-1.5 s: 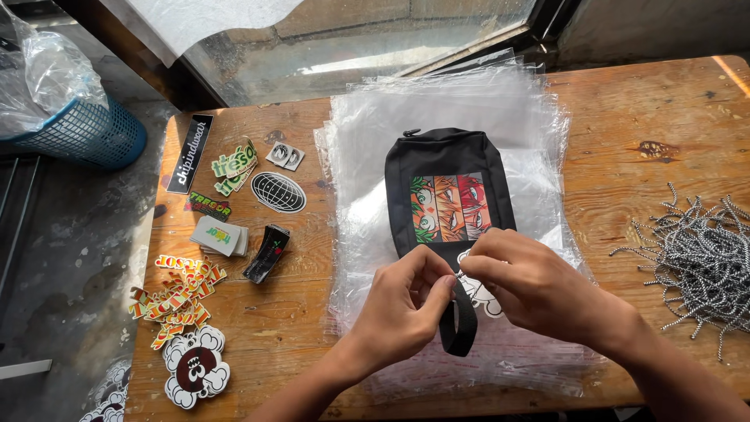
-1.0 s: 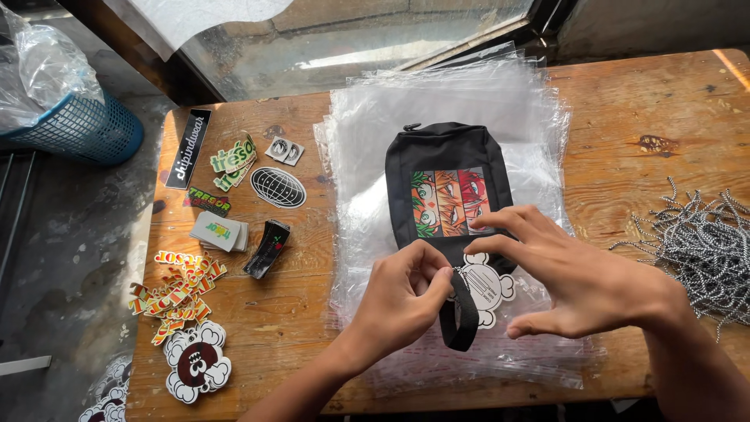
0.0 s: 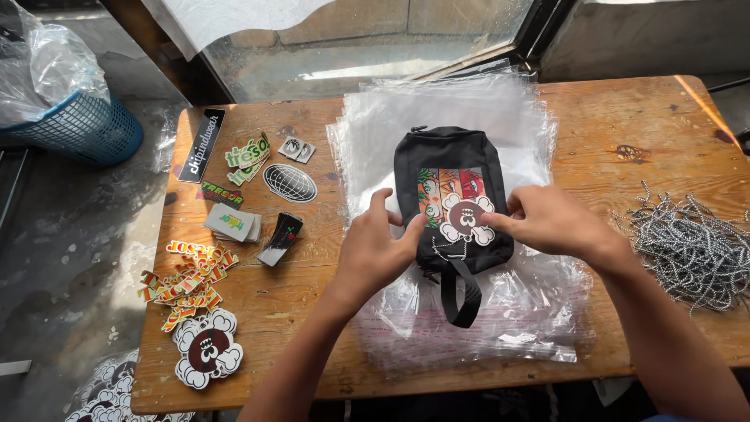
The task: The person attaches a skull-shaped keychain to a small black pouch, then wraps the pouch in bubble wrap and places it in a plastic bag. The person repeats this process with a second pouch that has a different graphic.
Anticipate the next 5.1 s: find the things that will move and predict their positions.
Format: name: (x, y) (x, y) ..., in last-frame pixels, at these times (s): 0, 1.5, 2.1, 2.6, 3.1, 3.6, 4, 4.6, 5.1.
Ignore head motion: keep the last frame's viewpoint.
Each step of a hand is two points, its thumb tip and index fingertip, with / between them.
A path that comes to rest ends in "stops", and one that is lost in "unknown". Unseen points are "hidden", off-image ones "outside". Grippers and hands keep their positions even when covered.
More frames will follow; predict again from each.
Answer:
black pouch with anime graphic: (452, 202) (574, 304) (591, 374) (570, 294) (527, 226) (487, 198) (485, 182) (480, 184) (479, 186)
skull-shaped keychain tag: (466, 219) (600, 308) (634, 374) (579, 293) (540, 218) (493, 192) (487, 172) (468, 189) (461, 178)
clear plastic bag: (457, 226) (443, 231) (487, 223) (482, 211) (491, 207) (495, 200) (482, 217) (453, 220) (458, 210)
left hand: (423, 218)/(393, 194) (428, 305)/(423, 293) (478, 241)/(469, 248) (511, 269)/(500, 269) (535, 273)/(538, 263) (535, 274)/(546, 264) (517, 312)/(535, 301) (424, 336)/(422, 287) (390, 330)/(400, 303)
right hand: (482, 217)/(518, 230) (653, 323)/(632, 310) (693, 352)/(645, 327) (633, 342)/(635, 296) (576, 267)/(574, 243) (543, 244)/(527, 232) (543, 242)/(530, 221) (524, 233)/(524, 207) (502, 226)/(492, 212)

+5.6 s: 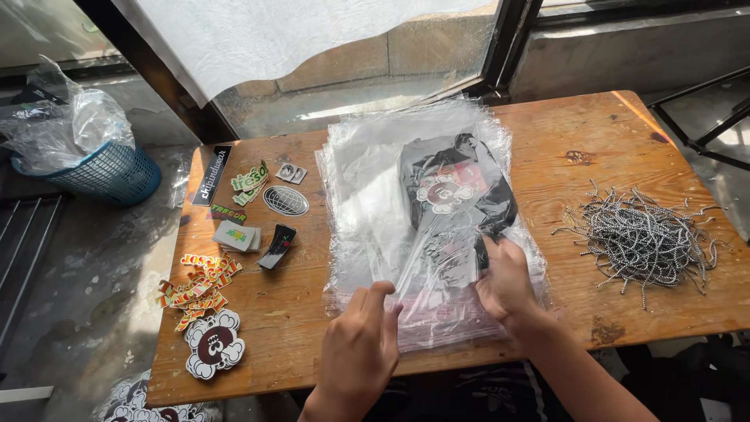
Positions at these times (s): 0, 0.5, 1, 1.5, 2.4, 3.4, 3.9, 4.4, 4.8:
skull-shaped keychain tag: (442, 193) (446, 212) stops
clear plastic bag: (436, 223) (427, 226) (429, 231) (429, 231) (372, 236) (420, 221) (433, 216) (428, 218) (428, 219)
left hand: (397, 307)/(391, 295) (368, 328)/(370, 298) (411, 284)/(408, 261) (429, 258)/(402, 211) (351, 339)/(360, 330) (413, 293)/(417, 281) (434, 253)/(441, 250) (438, 271)/(447, 262) (429, 296)/(442, 278)
right hand: (478, 228)/(465, 226) (493, 277)/(502, 247) (512, 250)/(512, 240) (421, 247)/(426, 203) (263, 256)/(267, 257) (511, 287)/(514, 275) (434, 308)/(432, 269) (412, 244)/(435, 208) (398, 249)/(425, 203)

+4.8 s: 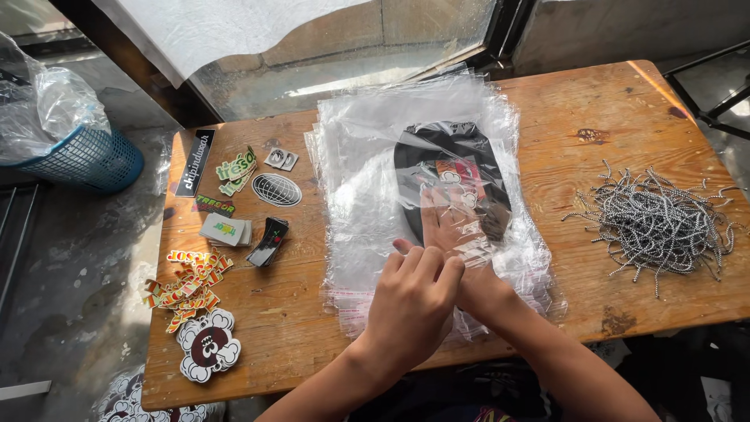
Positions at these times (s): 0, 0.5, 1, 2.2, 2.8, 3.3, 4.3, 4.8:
black pouch with anime graphic: (451, 189) (451, 189) (451, 189) (451, 189) (451, 189) (451, 189) (508, 146) (371, 293)
clear plastic bag: (431, 209) (431, 210) (429, 221) (430, 219) (424, 187) (421, 186) (482, 130) (368, 291)
left hand: (434, 294)/(449, 275) (420, 311)/(443, 269) (366, 325)/(365, 301) (361, 316)/(385, 292) (360, 238)/(358, 251) (408, 277)/(441, 232) (402, 175)/(380, 119) (269, 325)/(259, 291)
right hand: (399, 239)/(427, 189) (423, 260)/(437, 204) (489, 347)/(515, 298) (574, 302)/(510, 278) (513, 206)/(511, 233) (499, 208)/(501, 234) (527, 177)/(546, 158) (440, 258)/(431, 239)

